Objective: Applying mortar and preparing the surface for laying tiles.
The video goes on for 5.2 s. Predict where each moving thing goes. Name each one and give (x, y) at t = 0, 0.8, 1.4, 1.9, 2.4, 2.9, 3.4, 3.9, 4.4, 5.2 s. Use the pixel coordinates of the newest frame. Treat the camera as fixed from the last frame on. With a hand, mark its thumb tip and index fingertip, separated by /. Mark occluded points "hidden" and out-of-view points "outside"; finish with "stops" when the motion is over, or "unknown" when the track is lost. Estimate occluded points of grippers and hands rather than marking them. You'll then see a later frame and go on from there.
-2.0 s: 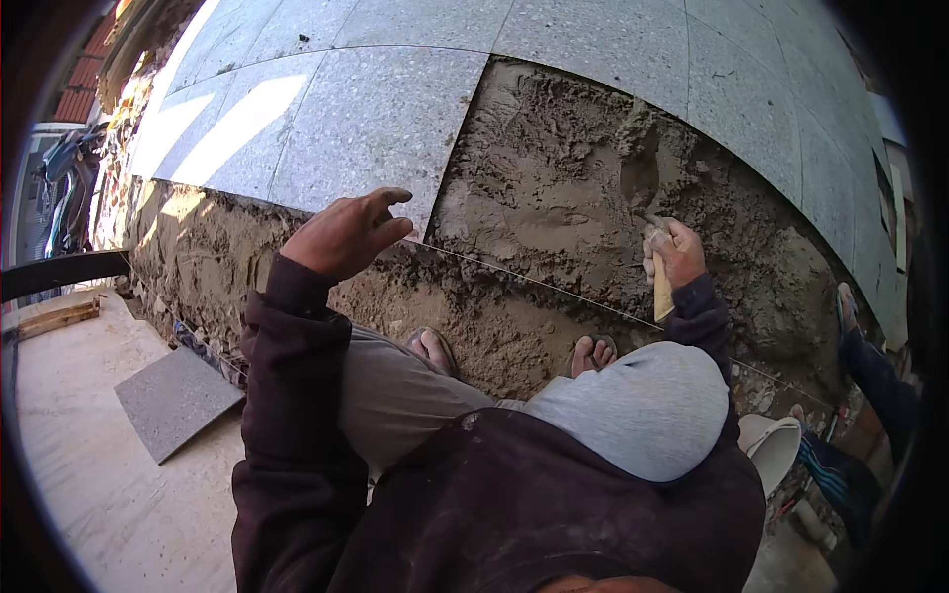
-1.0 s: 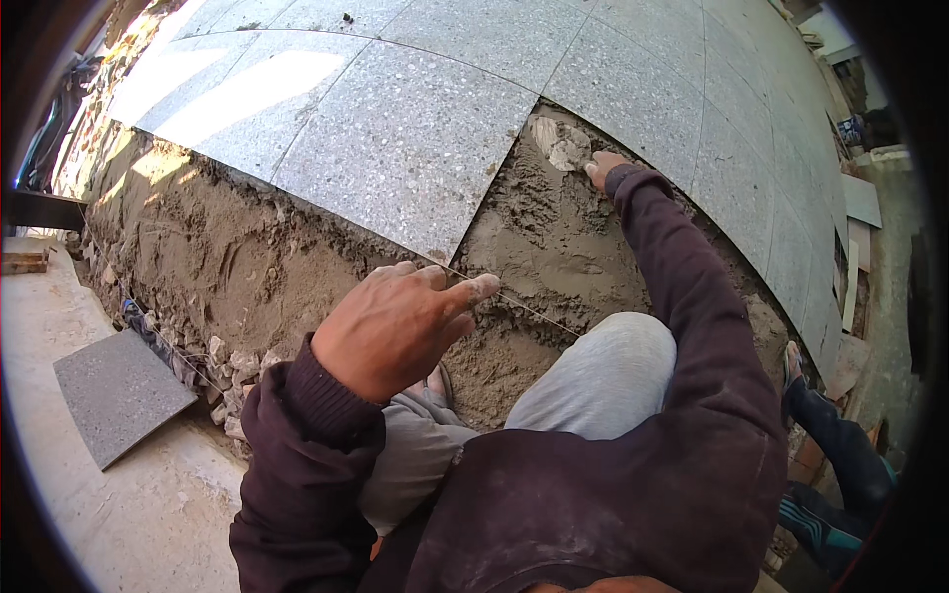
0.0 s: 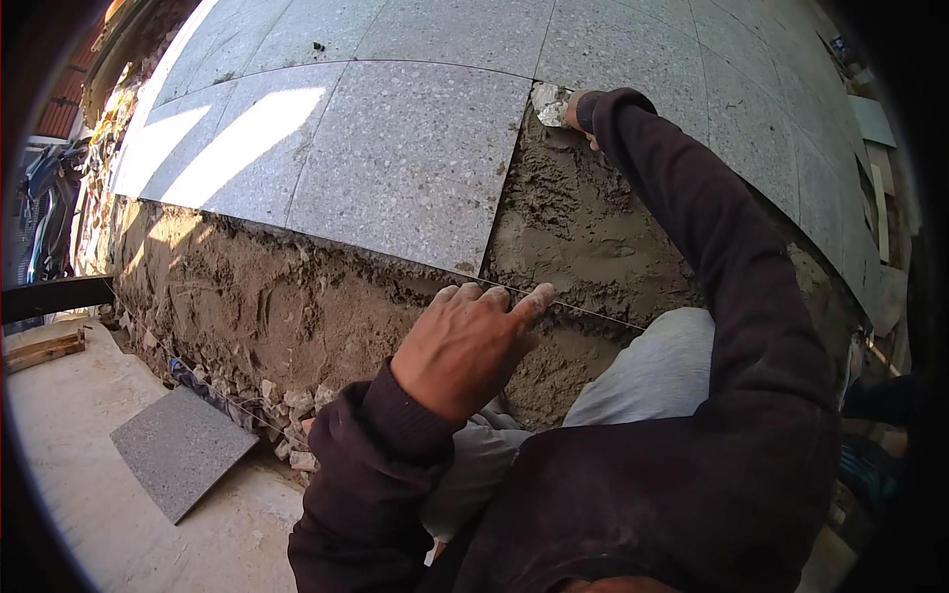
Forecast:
wooden-handled pointed trowel: (558, 110) (577, 182) (572, 248) (559, 236) (602, 295) (713, 321) (772, 348) (750, 295) (695, 268) (682, 181)
left hand: (527, 339)/(541, 285) (550, 358)/(579, 309) (588, 297)/(606, 256) (553, 264)/(558, 222) (544, 268)/(553, 237) (535, 282)/(547, 243) (534, 285)/(541, 252) (549, 280)/(547, 242) (535, 299)/(537, 255) (532, 319)/(553, 279)
right hand: (562, 111)/(581, 121) (594, 202)/(609, 198) (598, 260)/(604, 260) (605, 253)/(597, 242) (642, 316)/(638, 306) (733, 343)/(737, 336) (767, 365)/(771, 365) (749, 310)/(746, 311) (702, 272)/(693, 280) (676, 195)/(682, 199)

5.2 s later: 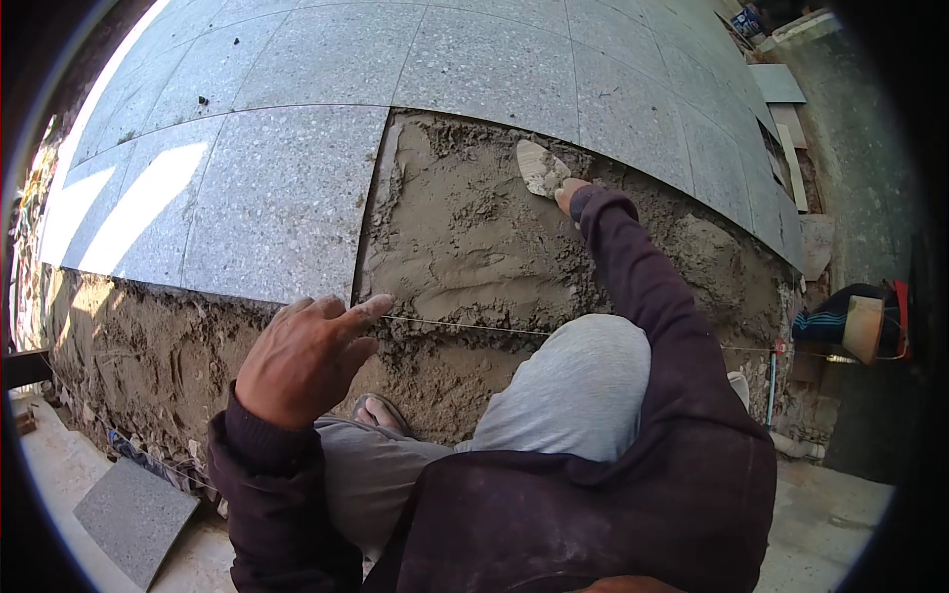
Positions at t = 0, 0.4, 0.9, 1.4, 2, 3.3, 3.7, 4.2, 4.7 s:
wooden-handled pointed trowel: (552, 178) (526, 157) (540, 200) (570, 249) hidden (615, 322) (483, 237) (584, 223) (479, 186)
left hand: (366, 344)/(381, 301) (380, 316)/(388, 277) (406, 297)/(420, 257) (368, 272)/(379, 241) (341, 203)/(351, 184) (380, 158)/(352, 173) (334, 219)/(346, 172) (342, 264)/(343, 216) (307, 283)/(303, 230)
right hand: (546, 192)/(555, 195) (536, 158)/(547, 172) (552, 195)/(557, 212) (593, 262)/(594, 270) (664, 409)/(670, 409) (635, 356)/(638, 345) (512, 251)/(521, 235) (594, 248)/(608, 235) (478, 207)/(486, 193)

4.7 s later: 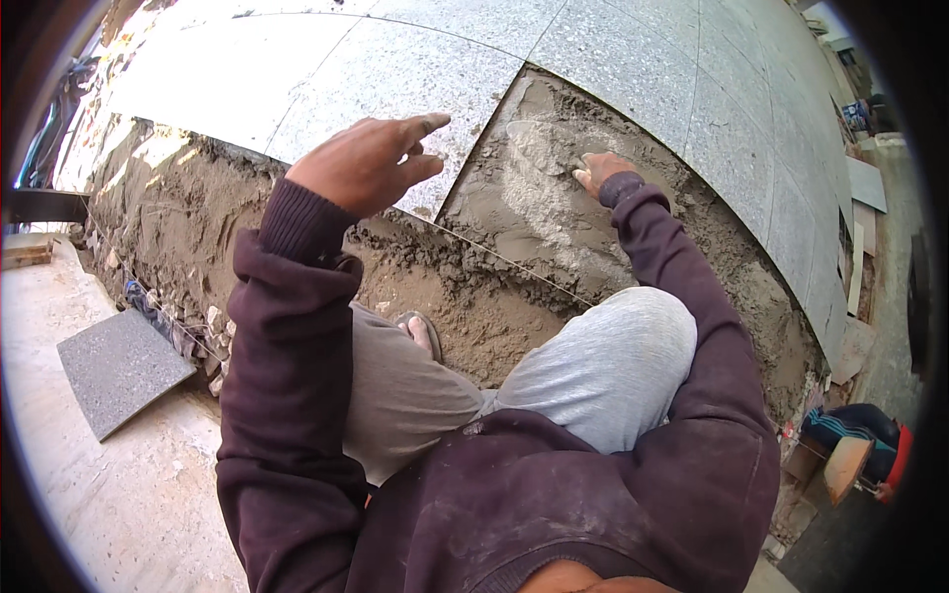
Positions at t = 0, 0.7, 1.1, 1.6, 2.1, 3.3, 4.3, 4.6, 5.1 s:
wooden-handled pointed trowel: (584, 160) (672, 205) (629, 98) (737, 288) hidden (670, 419) stops
orange-brown square tile: hidden hidden hidden hidden (471, 581) (471, 581) (471, 581) (471, 581) (491, 589)
left hand: (436, 158)/(445, 114) (461, 163)/(483, 124) (445, 165)/(464, 132) (456, 140)/(470, 127) (310, 343)/(303, 340) (346, 56)/(355, 41) (651, 94)/(645, 81) (671, 202)/(669, 193) (642, 290)/(665, 262)
right hand: (582, 174)/(591, 166) (680, 240)/(681, 237) (637, 136)/(645, 131) (708, 316)/(724, 316) (633, 281)/(643, 273) outside (491, 569)/(499, 572) (513, 590)/(523, 592) outside

